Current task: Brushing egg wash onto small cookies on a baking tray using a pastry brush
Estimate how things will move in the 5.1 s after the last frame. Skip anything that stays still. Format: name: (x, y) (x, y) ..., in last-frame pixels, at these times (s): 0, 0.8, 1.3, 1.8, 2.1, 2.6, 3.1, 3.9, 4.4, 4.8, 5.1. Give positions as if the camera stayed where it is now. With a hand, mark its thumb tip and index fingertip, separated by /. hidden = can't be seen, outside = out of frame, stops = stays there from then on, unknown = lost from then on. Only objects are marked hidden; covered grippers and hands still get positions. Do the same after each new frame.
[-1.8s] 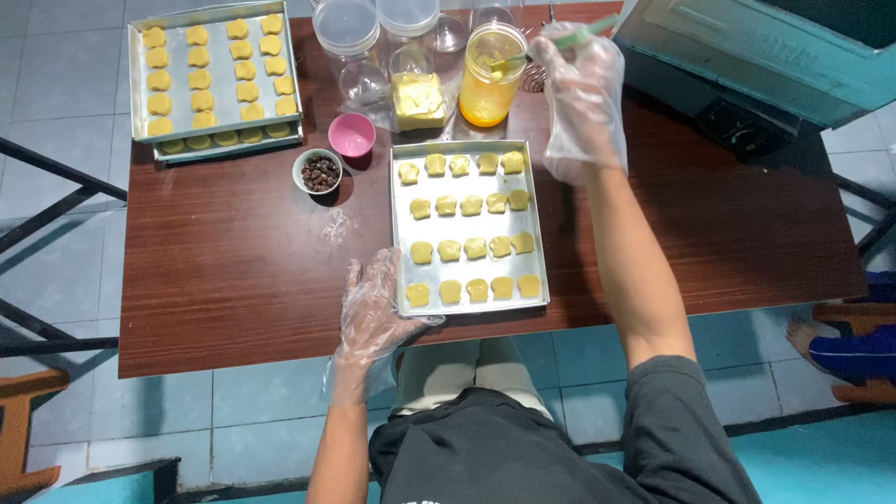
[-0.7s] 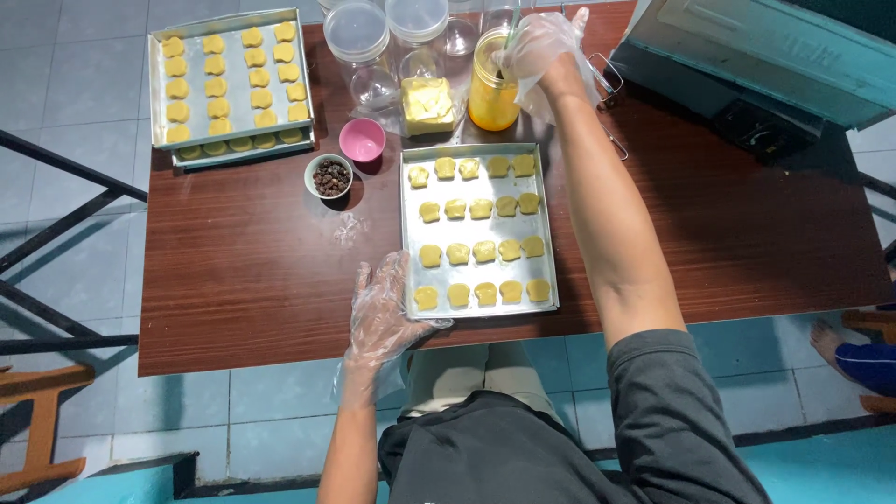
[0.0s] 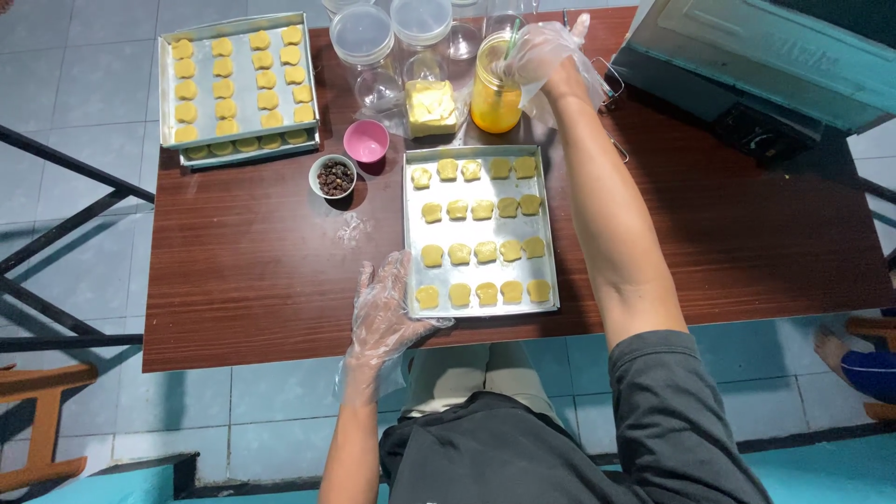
green-handled pastry brush: (510, 52) (520, 36) (539, 15) (524, 50) (567, 14) (544, 216) (534, 287) (511, 325) (521, 285) (511, 320) (537, 290)
right hand: (494, 64)/(523, 73) (504, 29)/(511, 44) (525, 7)/(539, 34) (508, 41)/(515, 47) (575, 11)/(572, 16) (524, 220)/(537, 202) (500, 282)/(520, 273) (499, 314)/(493, 316) (494, 281)/(501, 280) (501, 308)/(497, 312) (499, 293)/(505, 289)

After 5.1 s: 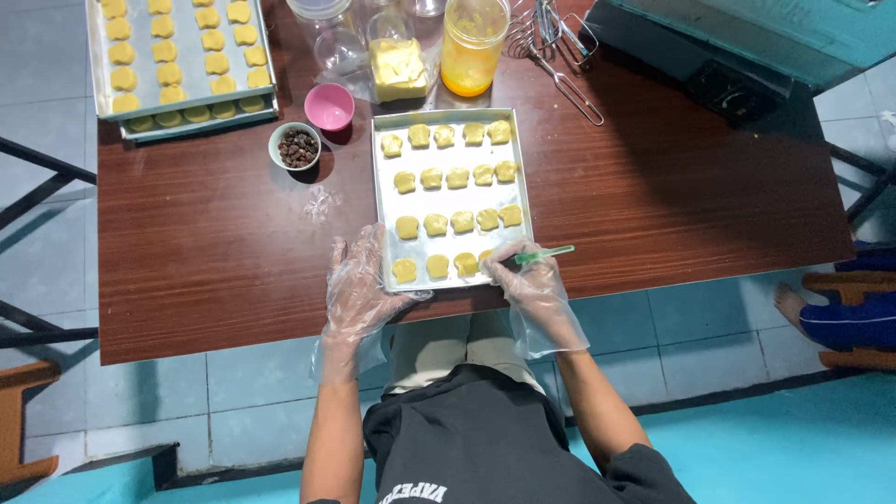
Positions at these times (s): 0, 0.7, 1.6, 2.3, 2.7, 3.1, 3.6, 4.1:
green-handled pastry brush: (518, 259) (501, 284) (495, 287) (503, 263) (505, 291) (497, 292) (501, 292) (505, 295)
right hand: (480, 264)/(486, 259) (476, 280)/(481, 287) (485, 273)/(476, 276) (479, 258)/(480, 262) (484, 285)/(483, 292) (477, 283)/(477, 293) (477, 281)/(484, 292) (481, 289)/(480, 298)

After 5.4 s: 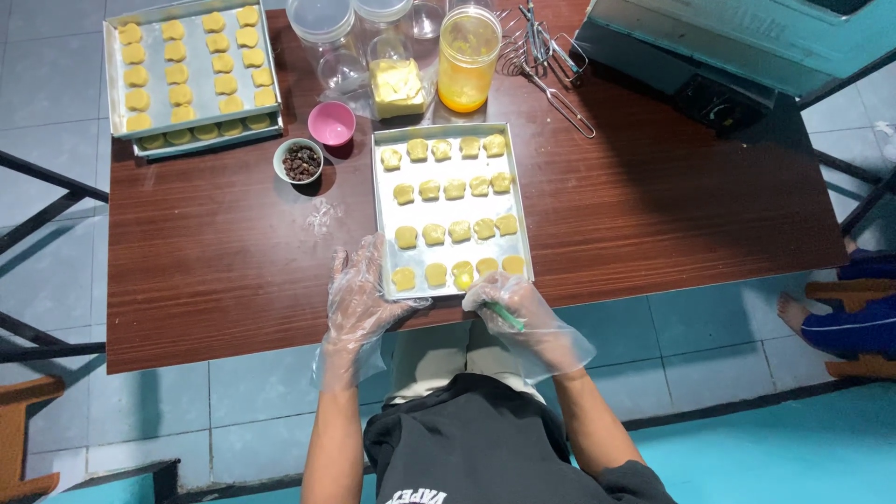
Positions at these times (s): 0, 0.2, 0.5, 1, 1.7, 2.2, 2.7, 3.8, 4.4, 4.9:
green-handled pastry brush: (493, 305) (501, 299) (493, 296) (509, 261) (504, 286) (505, 285) (506, 286) (496, 273) (495, 288) (510, 260)
right hand: (476, 296)/(470, 306) (483, 291)/(476, 302) (475, 288)/(474, 298) (477, 266)/(493, 259) (487, 287)/(476, 290) (484, 281)/(484, 289) (482, 286)/(477, 294) (481, 270)/(484, 273) (480, 288)/(478, 296) (482, 266)/(488, 262)

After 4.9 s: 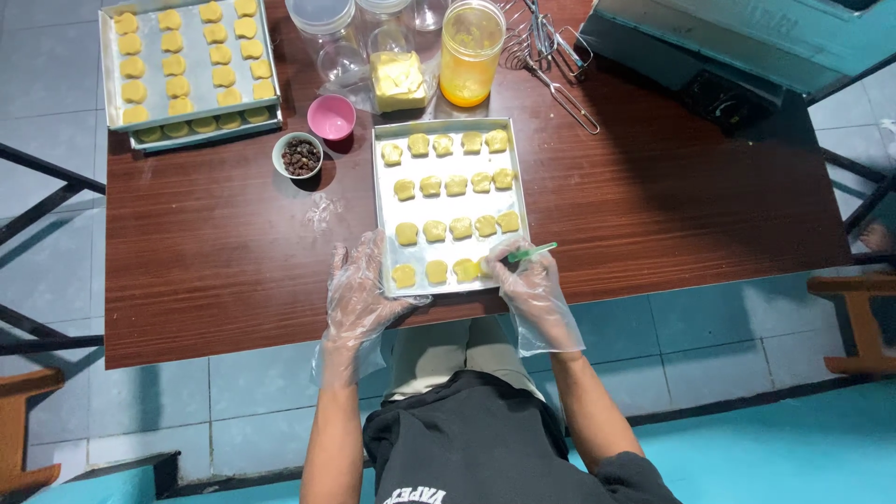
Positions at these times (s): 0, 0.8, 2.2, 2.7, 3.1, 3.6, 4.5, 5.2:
right hand: (484, 263)/(490, 260) (504, 240)/(510, 244) (510, 248)/(517, 253) (516, 246)/(521, 248) (520, 250)/(526, 254) (498, 258)/(504, 252) (509, 243)/(511, 245) (511, 248)/(517, 249)

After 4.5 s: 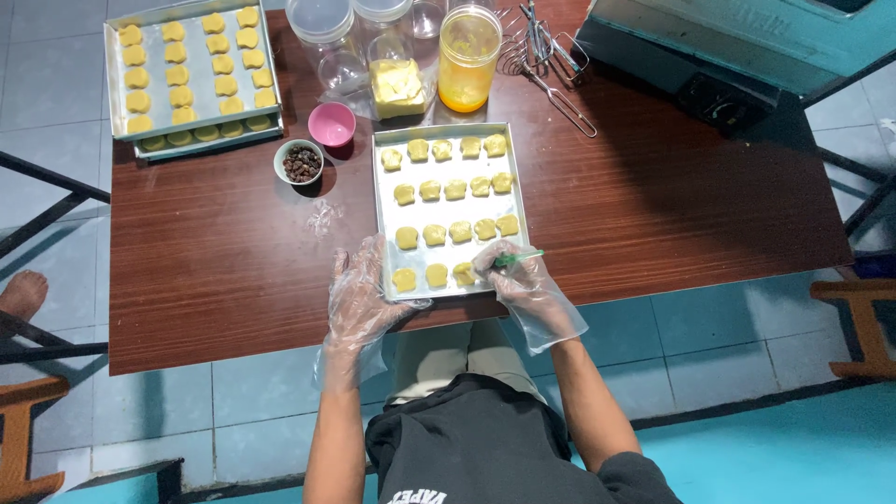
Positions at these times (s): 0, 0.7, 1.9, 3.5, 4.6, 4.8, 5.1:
right hand: (506, 246)/(508, 248) (507, 252)/(513, 252) (517, 247)/(526, 251) (487, 262)/(489, 256) (474, 281)/(475, 287) (499, 245)/(507, 242) (484, 254)/(491, 253)

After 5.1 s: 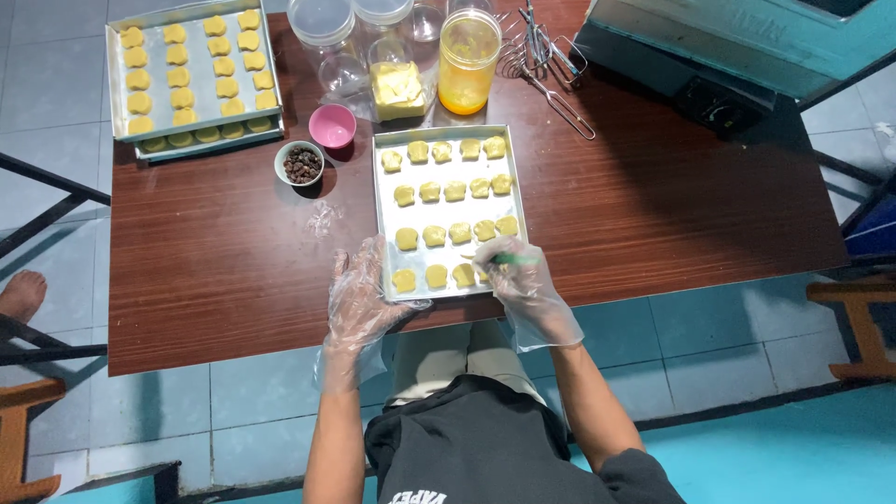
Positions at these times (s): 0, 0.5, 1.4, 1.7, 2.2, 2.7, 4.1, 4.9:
green-handled pastry brush: (501, 259) (493, 268) (504, 252) (502, 254) (498, 279) (510, 257) (507, 258) (519, 256)
right hand: (485, 255)/(492, 254) (490, 257)/(497, 255) (477, 264)/(483, 264) (479, 266)/(492, 266) (480, 278)/(480, 288) (473, 266)/(485, 265) (476, 265)/(482, 265) (492, 261)/(496, 258)

